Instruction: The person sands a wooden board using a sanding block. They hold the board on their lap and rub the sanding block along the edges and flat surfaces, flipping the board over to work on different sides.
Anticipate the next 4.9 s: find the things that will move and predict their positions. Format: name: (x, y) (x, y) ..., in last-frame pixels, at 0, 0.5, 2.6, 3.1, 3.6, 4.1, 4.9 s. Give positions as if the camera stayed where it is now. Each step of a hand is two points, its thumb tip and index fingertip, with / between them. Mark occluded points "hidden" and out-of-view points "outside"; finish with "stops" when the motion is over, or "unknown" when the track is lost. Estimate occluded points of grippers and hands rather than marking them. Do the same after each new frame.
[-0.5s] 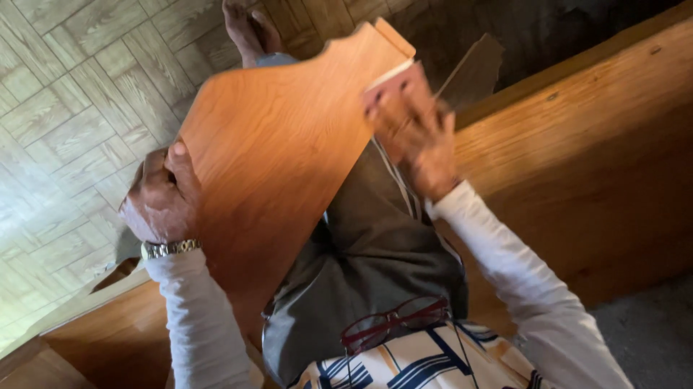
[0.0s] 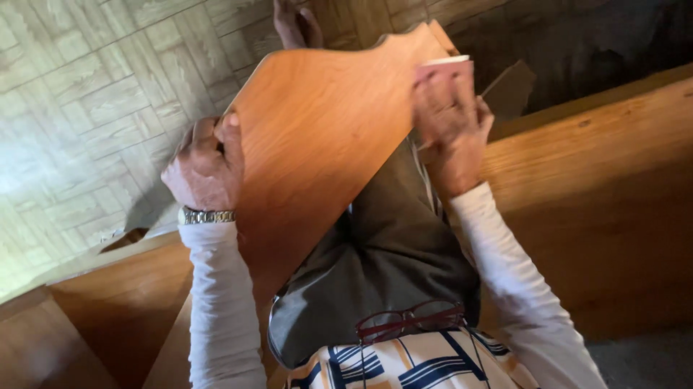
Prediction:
shaped orange-brown wooden board: (312, 146) (299, 154) (262, 237) (264, 230) (272, 229) (296, 232) (322, 214)
reddish-brown sanding block: (444, 86) (440, 67) (292, 175) (342, 103) (372, 131) (383, 166) (391, 148)
left hand: (233, 115)/(224, 130) (236, 131)/(225, 136) (179, 252)/(235, 199) (156, 261)/(233, 200) (175, 274)/(233, 199) (227, 332)/(264, 228) (247, 346)/(276, 229)
right hand: (435, 101)/(434, 78) (413, 107)/(398, 78) (300, 237)/(320, 189) (346, 159)/(336, 129) (366, 159)/(352, 140) (359, 202)/(378, 156) (360, 211)/(392, 146)

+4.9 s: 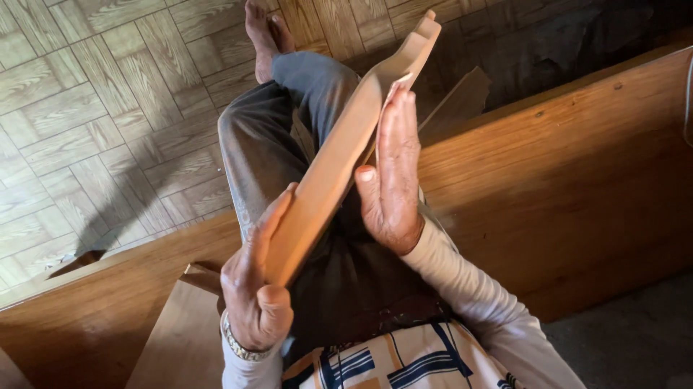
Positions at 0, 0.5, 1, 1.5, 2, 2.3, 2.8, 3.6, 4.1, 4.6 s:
shaped orange-brown wooden board: (334, 173) (300, 168) (278, 145) (286, 146) (296, 146) (297, 145) (302, 143) (290, 153) (297, 142) (276, 161)
reddish-brown sanding block: (392, 113) (374, 63) (262, 127) (214, 190) (260, 145) (282, 134) (272, 173) (355, 89) (226, 260) (337, 132)
left hand: (269, 301)/(281, 198) (173, 257)/(230, 171) (77, 198)/(183, 139) (103, 191)/(196, 145) (200, 146)/(217, 148) (208, 140)/(220, 140) (188, 140)/(210, 145) (210, 189)/(212, 201) (183, 297)/(218, 264) (199, 290)/(224, 264)
right hand: (364, 178)/(393, 112) (348, 122)/(358, 67) (287, 152)/(250, 157) (222, 242)/(191, 224) (271, 161)/(244, 153) (287, 187)/(274, 173) (286, 220)/(265, 206) (351, 132)/(340, 104) (263, 299)/(228, 292) (363, 181)/(337, 163)

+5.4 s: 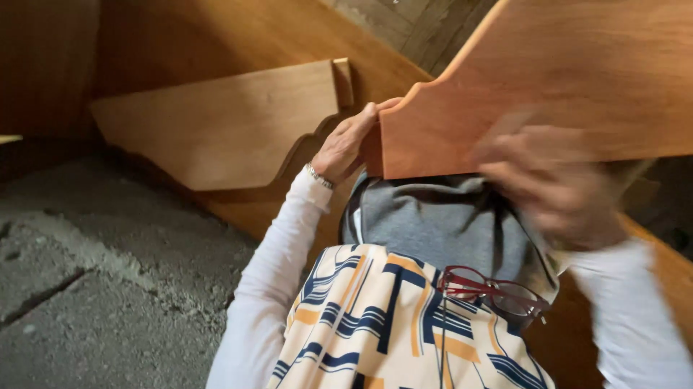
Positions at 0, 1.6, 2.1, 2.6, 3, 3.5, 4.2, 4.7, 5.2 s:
shaped orange-brown wooden board: (585, 81) hidden (562, 87) (595, 92) (597, 89) (585, 76) (578, 82) (599, 79) (601, 86)
reddish-brown sanding block: (514, 138) hidden (477, 69) (418, 82) (481, 57) (590, 40) (529, 55) (434, 105) outside
left hand: (375, 104)/(407, 102) (370, 178)/(367, 176) (372, 179)/(361, 178) (361, 190)/(357, 195) (331, 162)/(327, 168) (377, 169)/(373, 172) (351, 123)/(347, 141) (386, 91)/(399, 105) (366, 74)/(392, 85)

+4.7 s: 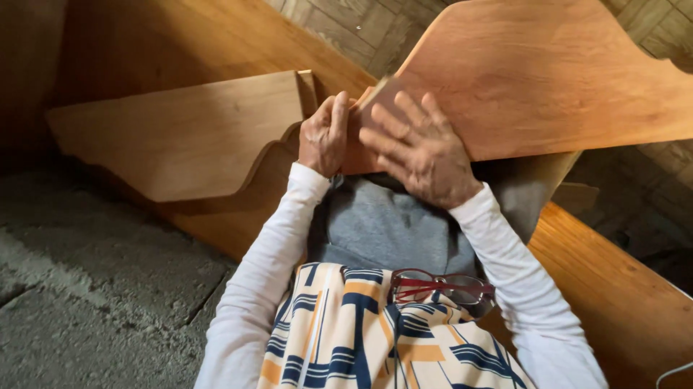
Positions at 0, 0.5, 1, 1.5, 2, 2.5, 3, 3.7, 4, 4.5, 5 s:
shaped orange-brown wooden board: (525, 84) (528, 90) (540, 122) (519, 124) (536, 119) (542, 108) (564, 127) (568, 121) (556, 134) (550, 140) (549, 143)
reddish-brown sanding block: (388, 108) (639, 121) (362, 106) (370, 121) (456, 153) (395, 129) (375, 114) (679, 117) (509, 100) (529, 92) (609, 29)
left hand: (343, 96)/(358, 111) (324, 80)/(351, 92) (326, 42)/(361, 80) (336, 60)/(363, 89) (326, 59)/(370, 77) (338, 68)/(355, 62) (305, 63)/(371, 69) (377, 85)/(375, 73) (357, 64)/(380, 90) (397, 112)/(414, 106) (416, 123)/(429, 125)
right hand: (379, 159)/(362, 134) (596, 143)/(614, 115) (347, 167)/(331, 135) (365, 177)/(348, 149) (438, 194)/(426, 173) (388, 185)/(370, 163) (358, 175)/(342, 145) (601, 138)/(629, 110) (447, 156)/(473, 110) (473, 148)/(490, 107) (587, 59)/(653, 2)

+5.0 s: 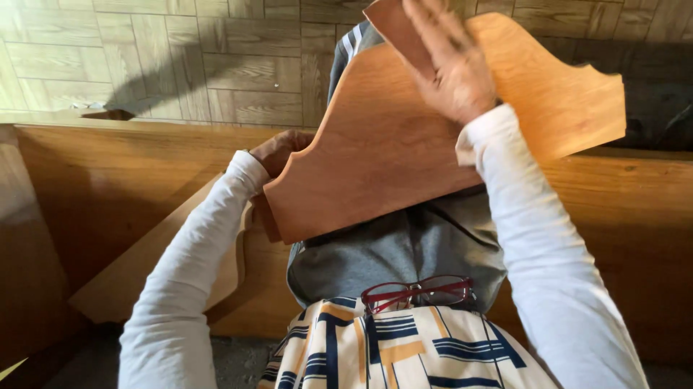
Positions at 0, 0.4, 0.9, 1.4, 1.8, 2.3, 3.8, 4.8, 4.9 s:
shaped orange-brown wooden board: (439, 121) (443, 127) (453, 125) (460, 116) (469, 116) (460, 118) (459, 118) (456, 119) (448, 119)
reddish-brown sanding block: (403, 30) (422, 30) (410, 30) (411, 106) (440, 107) (500, 83) (392, 142) (452, 125) (578, 89)
left hand: (325, 163)/(337, 159) (311, 167)/(320, 156) (322, 148)/(303, 150) (294, 133)/(290, 133) (298, 280)/(304, 258) (307, 291)/(312, 264) (303, 243)/(299, 236) (300, 286)/(305, 269) (306, 291)/(305, 269)
right hand: (409, 55)/(412, 2) (405, 61)/(418, 9) (417, 50)/(402, 22) (403, 160)/(389, 143) (417, 124)/(415, 97) (491, 80)/(522, 57) (370, 182)/(368, 148) (433, 165)/(425, 130) (533, 118)/(556, 76)

